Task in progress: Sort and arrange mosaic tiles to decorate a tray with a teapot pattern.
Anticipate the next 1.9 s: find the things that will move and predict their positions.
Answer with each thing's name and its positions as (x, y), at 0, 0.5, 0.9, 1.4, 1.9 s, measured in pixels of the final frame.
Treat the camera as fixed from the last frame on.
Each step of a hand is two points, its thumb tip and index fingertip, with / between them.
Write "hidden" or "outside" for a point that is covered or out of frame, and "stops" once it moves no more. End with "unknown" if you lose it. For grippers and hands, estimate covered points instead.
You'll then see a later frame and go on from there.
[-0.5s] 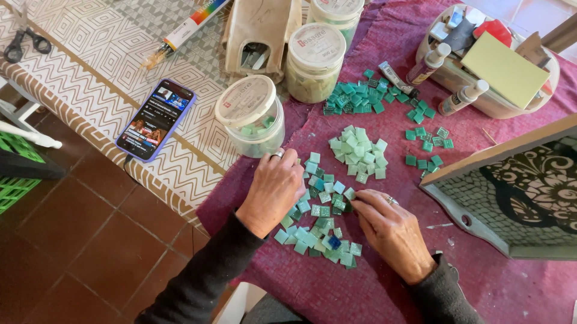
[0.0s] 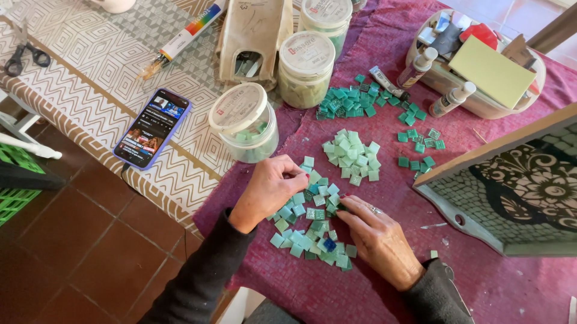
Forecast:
yellow-green square mosaic tile: hidden hidden (283, 163) (283, 163) (334, 163)
pale green square mosaic tile: (306, 175) (346, 134) hidden hidden hidden
left hand: (305, 180)/(303, 183) (334, 147)/(349, 125) (251, 179)/(267, 164) (274, 178)/(269, 181) (329, 162)/(331, 170)
right hand: (350, 231)/(340, 214) (343, 253)/(337, 227) (333, 285)/(336, 221) (324, 290)/(329, 219) (321, 287)/(331, 217)

